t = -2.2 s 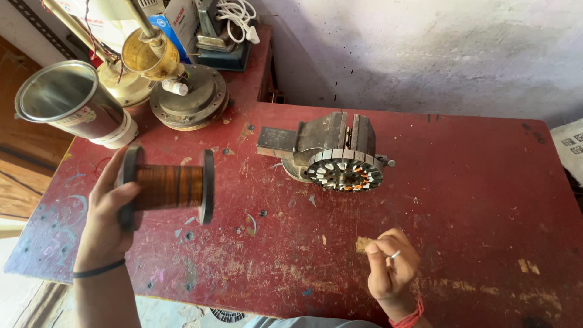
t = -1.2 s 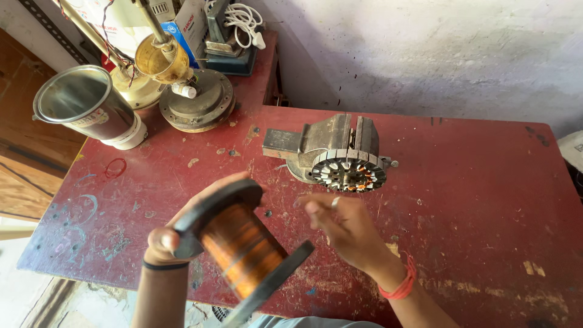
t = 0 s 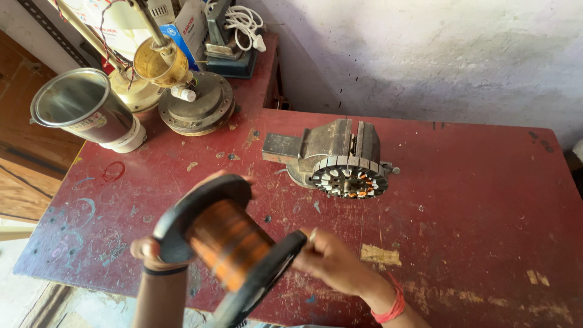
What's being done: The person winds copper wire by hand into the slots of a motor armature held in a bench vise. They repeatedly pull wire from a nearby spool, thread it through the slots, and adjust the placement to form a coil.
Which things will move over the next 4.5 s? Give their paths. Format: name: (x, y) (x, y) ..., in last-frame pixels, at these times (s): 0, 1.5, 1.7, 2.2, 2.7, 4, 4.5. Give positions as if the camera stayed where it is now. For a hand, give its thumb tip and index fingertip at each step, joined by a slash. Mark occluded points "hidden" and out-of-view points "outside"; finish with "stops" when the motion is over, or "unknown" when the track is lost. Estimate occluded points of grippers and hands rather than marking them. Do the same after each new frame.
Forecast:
black spool of copper wire: (231, 246) (234, 233) stops
thin copper wire strand: hidden (368, 200) (369, 192) (372, 171) (377, 176) hidden (407, 207)
left hand: (150, 249)/(223, 176) (357, 181)/(374, 159) (353, 183)/(371, 159) (355, 183)/(369, 159) (353, 184)/(373, 164) (345, 149)/(357, 156) (348, 162)/(367, 145)
right hand: (290, 260)/(290, 263) (371, 206)/(370, 209) (393, 202)/(390, 203) (382, 159)/(384, 160) (380, 155)/(382, 160) (317, 218)/(329, 238) (434, 192)/(407, 189)

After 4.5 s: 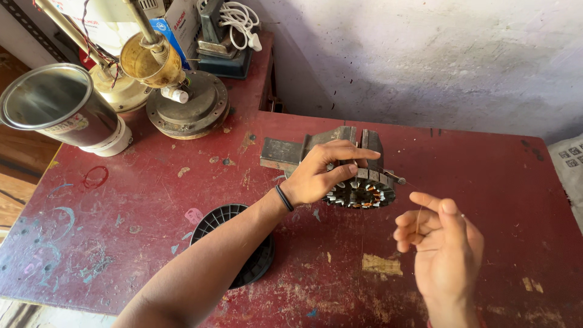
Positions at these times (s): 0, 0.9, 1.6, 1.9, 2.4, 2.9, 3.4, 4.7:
thin copper wire strand: (417, 219) (368, 184) (352, 194) (353, 203) (351, 215) (348, 217) (347, 221) (340, 231)
left hand: (357, 171)/(377, 153) (351, 153)/(362, 158) (352, 157)/(359, 165) (352, 161)/(356, 168) (354, 166)/(357, 169) (361, 187)/(364, 169) (364, 197)/(365, 174) (355, 193)/(371, 168)
right hand: (448, 204)/(416, 199) (378, 193)/(368, 191) (356, 199)/(351, 200) (356, 209)/(349, 215) (349, 228)/(347, 245) (346, 230)/(349, 253) (344, 234)/(344, 254) (325, 257)/(326, 265)

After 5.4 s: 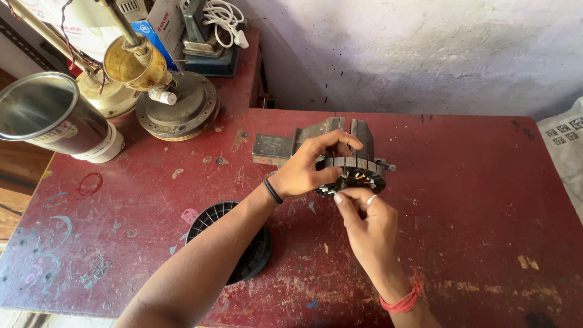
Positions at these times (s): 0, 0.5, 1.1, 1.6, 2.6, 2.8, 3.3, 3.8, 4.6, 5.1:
thin copper wire strand: (340, 190) (327, 239) (344, 211) (363, 181) (344, 166) (345, 170) (345, 177) (350, 177) (344, 195) (345, 200)
left hand: (336, 173)/(357, 147) (341, 178)/(357, 146) (338, 165)/(350, 144) (353, 211)/(362, 209) (331, 168)/(345, 188) (325, 165)/(341, 185) (337, 168)/(349, 190) (346, 176)/(356, 201) (342, 199)/(351, 224) (346, 204)/(353, 229)
right hand: (340, 198)/(338, 197) (316, 283)/(317, 286) (357, 193)/(344, 181) (376, 187)/(376, 182) (361, 176)/(362, 149) (359, 180)/(359, 147) (353, 176)/(352, 145) (361, 174)/(351, 159) (358, 176)/(354, 162) (357, 181)/(353, 157)

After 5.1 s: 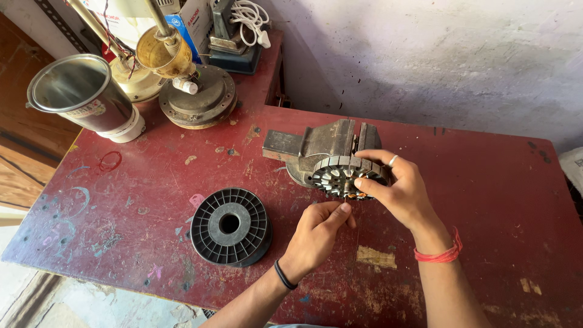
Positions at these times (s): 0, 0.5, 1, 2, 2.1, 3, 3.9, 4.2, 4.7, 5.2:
thin copper wire strand: (345, 200) (343, 209) (338, 219) (344, 204) (343, 203) (341, 198) (367, 181) (363, 177) (358, 187) (337, 216)
left hand: (346, 204)/(350, 229) (343, 217)/(348, 243) (343, 225)/(349, 245) (321, 238)/(317, 228) (305, 200)/(315, 183) (344, 156)/(354, 138) (357, 186)/(368, 158) (359, 184)/(365, 159) (347, 169)/(365, 160) (346, 161)/(365, 160)
right hand: (359, 183)/(358, 160) (354, 184)/(359, 164) (353, 179)/(357, 165) (362, 183)/(365, 154) (364, 181)/(368, 144) (352, 202)/(347, 196) (379, 164)/(380, 157) (380, 152)/(382, 145) (371, 167)/(371, 160) (358, 185)/(356, 177)

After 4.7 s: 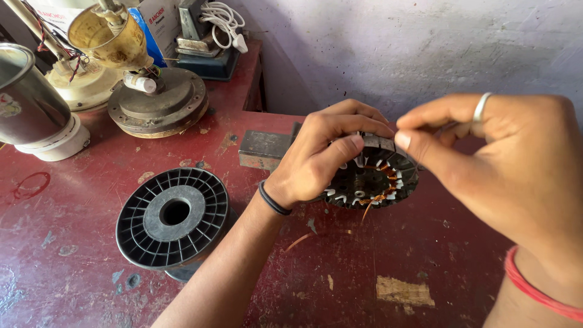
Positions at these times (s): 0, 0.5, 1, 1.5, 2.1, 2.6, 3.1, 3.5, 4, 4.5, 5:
thin copper wire strand: (392, 157) (353, 220) (342, 228) (326, 233) (341, 221) (327, 239) (328, 235) (351, 240) (386, 248) (430, 167) (428, 142)
left hand: (358, 146)/(384, 132) (357, 129)/(385, 131) (352, 121)/(380, 138) (354, 125)/(374, 143) (360, 120)/(361, 147) (371, 176)/(387, 143) (373, 179)/(385, 148) (361, 164)/(385, 144) (373, 189)/(393, 150) (375, 189)/(395, 147) (367, 188)/(405, 165)
right hand: (403, 132)/(401, 119) (380, 169)/(375, 156) (376, 194)/(367, 180) (369, 213)/(368, 210) (352, 239)/(359, 247) outside outside/(313, 326) (349, 234)/(362, 234) (422, 322)/(414, 305) (474, 159)/(475, 140) (470, 111)/(484, 98)

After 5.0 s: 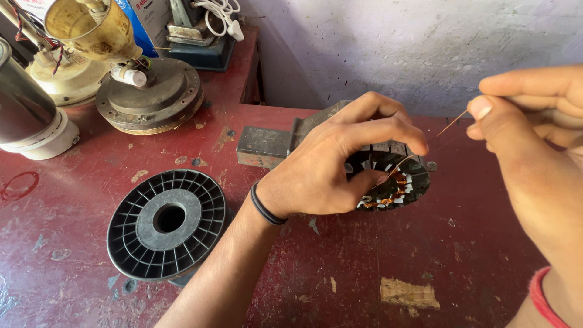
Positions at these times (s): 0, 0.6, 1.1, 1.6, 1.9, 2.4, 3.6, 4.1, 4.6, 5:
thin copper wire strand: (442, 133) (431, 208) (398, 209) (375, 173) (379, 197) hidden (330, 216) (335, 211) (335, 205) (342, 197)
left hand: (373, 183)/(415, 158) (369, 166)/(404, 137) (355, 134)/(390, 124) (352, 129)/(374, 140) (355, 126)/(369, 142) (357, 122)/(363, 139) (370, 158)/(393, 127) (358, 158)/(378, 127) (337, 113)/(362, 113) (347, 114)/(367, 113)
right hand: (486, 99)/(501, 85) (443, 166)/(443, 142) (414, 174)/(407, 158) (393, 182)/(387, 164) (389, 209)/(389, 207) (363, 238)/(380, 251) (419, 164)/(423, 104) (387, 177)/(385, 115) (375, 191)/(360, 178) (353, 187)/(363, 190)

